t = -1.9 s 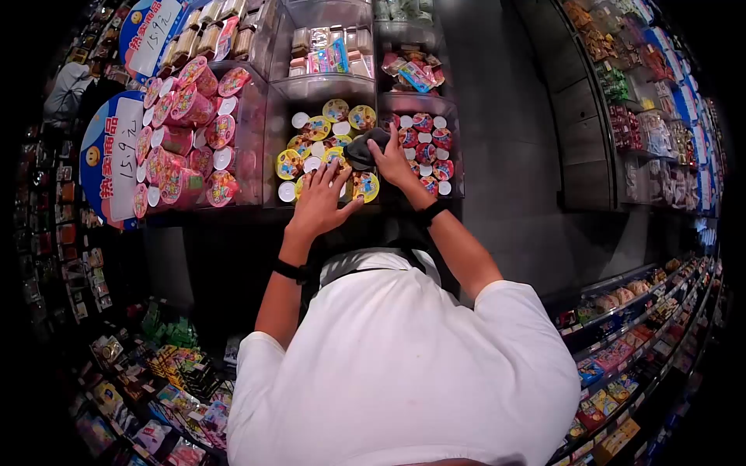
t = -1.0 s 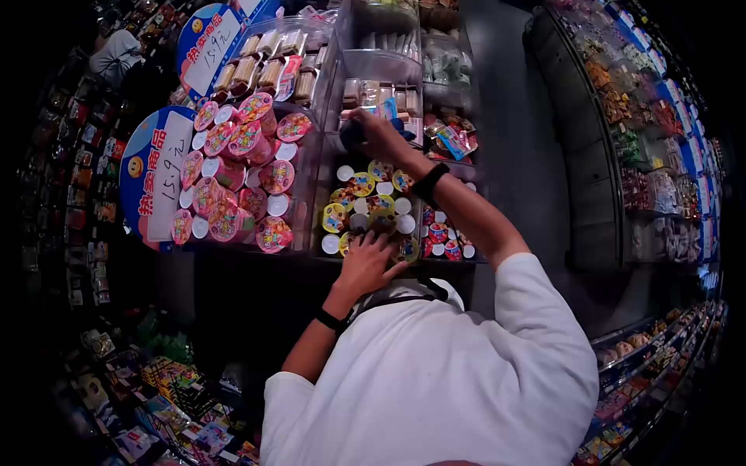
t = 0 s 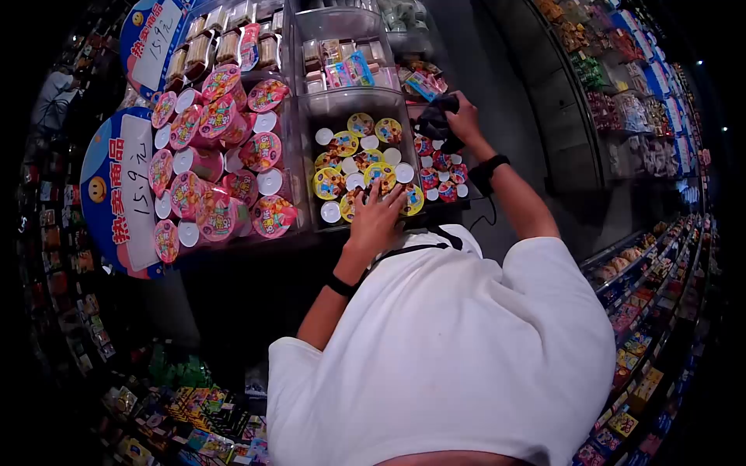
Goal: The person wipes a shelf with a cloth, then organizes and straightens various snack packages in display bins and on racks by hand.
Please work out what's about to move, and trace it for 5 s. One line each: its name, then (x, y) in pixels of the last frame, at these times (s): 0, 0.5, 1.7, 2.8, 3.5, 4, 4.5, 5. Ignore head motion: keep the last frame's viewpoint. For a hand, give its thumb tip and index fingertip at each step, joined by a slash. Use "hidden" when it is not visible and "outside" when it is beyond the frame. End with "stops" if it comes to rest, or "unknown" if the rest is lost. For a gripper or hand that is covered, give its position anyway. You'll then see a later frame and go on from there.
dark gray and blue cloth: (436, 120) (462, 174) (490, 170) (463, 87) (454, 57) outside outside outside
left hand: (401, 224)/(404, 193) (419, 216)/(415, 198) (467, 203)/(457, 197) (484, 99)/(461, 98) (471, 67)/(456, 63) (449, 8)/(436, 4) outside outside
right hand: (446, 107)/(449, 96) (461, 176)/(454, 164) (494, 177)/(485, 163) (473, 90)/(465, 84) (467, 60)/(450, 51) (446, 0)/outside outside outside

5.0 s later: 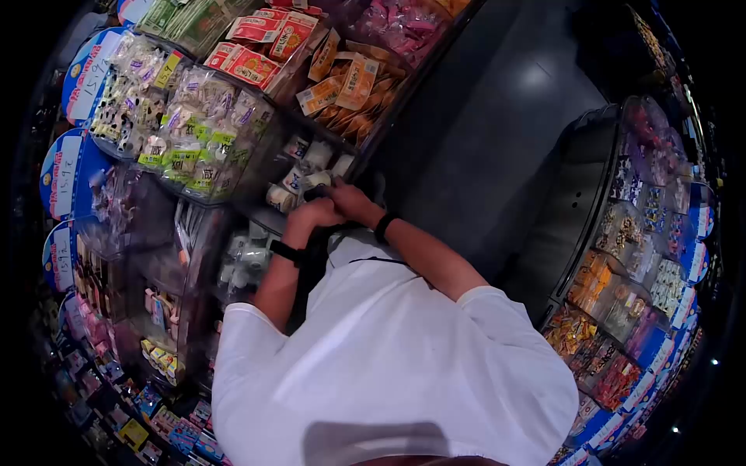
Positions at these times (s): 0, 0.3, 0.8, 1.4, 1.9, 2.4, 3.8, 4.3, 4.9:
dark gray and blue cloth: (318, 193) (318, 126) (314, 119) (338, 123) (374, 52) (371, 38) outside outside (433, 12)
left hand: (344, 223)/(333, 206) (326, 158)/(313, 127) (317, 146)/(313, 124) (340, 143)/(327, 126) (388, 73)/(373, 56) (377, 31)/(378, 35) (362, 5)/outside (372, 19)/(346, 6) (433, 23)/(418, 14)
right hand: (333, 205)/(329, 193) (319, 132)/(320, 113) (317, 126)/(316, 111) (334, 131)/(334, 122) (373, 45)/(377, 37) (362, 29)/(357, 23) outside outside (442, 5)/outside

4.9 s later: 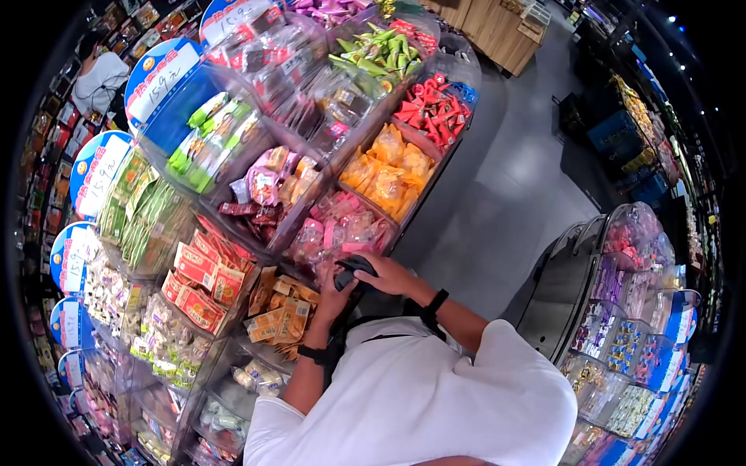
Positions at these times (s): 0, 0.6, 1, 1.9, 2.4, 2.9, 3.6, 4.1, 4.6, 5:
dark gray and blue cloth: (352, 271) (479, 191) (492, 139) (478, 92) (483, 79) (471, 58) (475, 46) (472, 20) outside outside
left hand: (353, 281)/(341, 264) (484, 197)/(472, 190) (474, 135)/(464, 134) (485, 95)/(472, 91) (492, 87)/(484, 81) (481, 64)/(472, 66) (480, 51)/(473, 46) (483, 19)/(479, 17) outside outside
right hand: (358, 273)/(355, 252) (483, 201)/(486, 204) (510, 143)/(511, 132) (491, 94)/(490, 99) (493, 78)/(491, 82) (481, 51)/(476, 50) (478, 39)/(473, 38) (473, 26)/(458, 22) outside outside

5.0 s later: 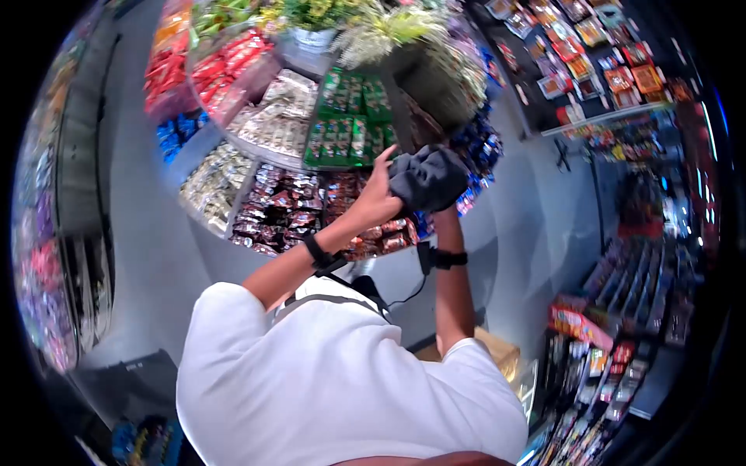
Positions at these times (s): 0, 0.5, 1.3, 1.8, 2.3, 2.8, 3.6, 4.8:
dark gray and blue cloth: (428, 178) (428, 140) (460, 190) (498, 199) (430, 105) (402, 90) (502, 151) (472, 221)
left hand: (405, 191)/(395, 149) (441, 166)/(429, 143) (459, 199)/(446, 184) (495, 223)/(488, 207) (428, 127)/(422, 108) (413, 107)/(404, 96) (448, 165)/(446, 139) (480, 216)/(464, 215)
right hand: (416, 168)/(421, 161) (419, 147)/(415, 134) (463, 202)/(459, 192) (503, 203)/(495, 198) (435, 119)/(429, 97) (390, 88)/(392, 82) (504, 143)/(495, 135) (471, 215)/(464, 208)

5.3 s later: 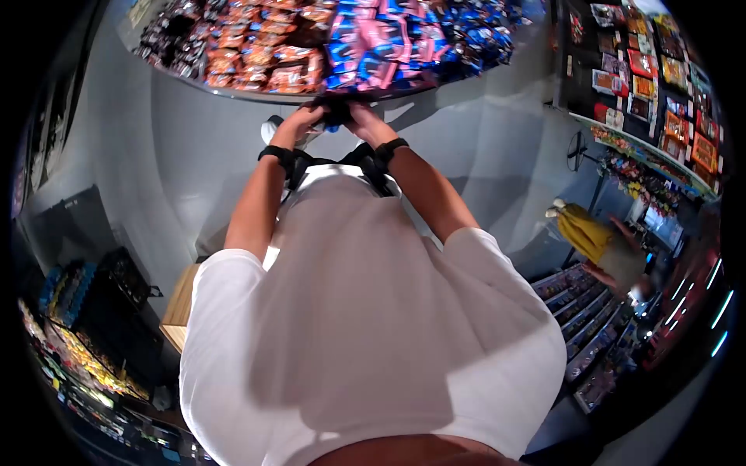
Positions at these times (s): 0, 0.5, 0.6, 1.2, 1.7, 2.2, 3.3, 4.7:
dark gray and blue cloth: (335, 111) (246, 105) (260, 105) (318, 117) (195, 95) (195, 101) (179, 93) (123, 15)
left hand: (326, 108)/(328, 106) (241, 98)/(236, 103) (258, 99)/(250, 101) (310, 103)/(310, 97) (184, 83)/(185, 103) (185, 85)/(186, 85) (145, 64)/(151, 75) (121, 14)/(127, 13)
right hand: (340, 98)/(334, 97) (258, 103)/(253, 102) (263, 114)/(263, 106) (318, 99)/(311, 104) (208, 90)/(208, 92) (208, 85)/(215, 84) (188, 80)/(190, 84) (116, 17)/(132, 15)

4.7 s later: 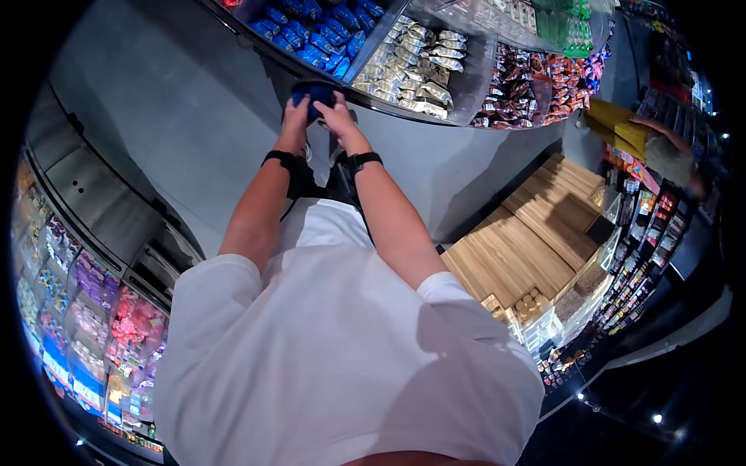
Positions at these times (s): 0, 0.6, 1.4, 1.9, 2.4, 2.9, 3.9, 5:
dark gray and blue cloth: (316, 98) (416, 128) (314, 96) (233, 32) (306, 90) (210, 27) (228, 43) outside
left hand: (315, 97)/(310, 95) (415, 135)/(408, 131) (302, 93)/(305, 99) (232, 36)/(233, 43) (285, 104)/(295, 86) (202, 56)/(211, 25) (214, 43)/(230, 38) outside
right hand: (316, 103)/(334, 91) (418, 127)/(429, 125) (314, 85)/(341, 94) (227, 37)/(240, 36) (296, 85)/(323, 83) (194, 29)/(222, 23) (236, 33)/(249, 36) outside

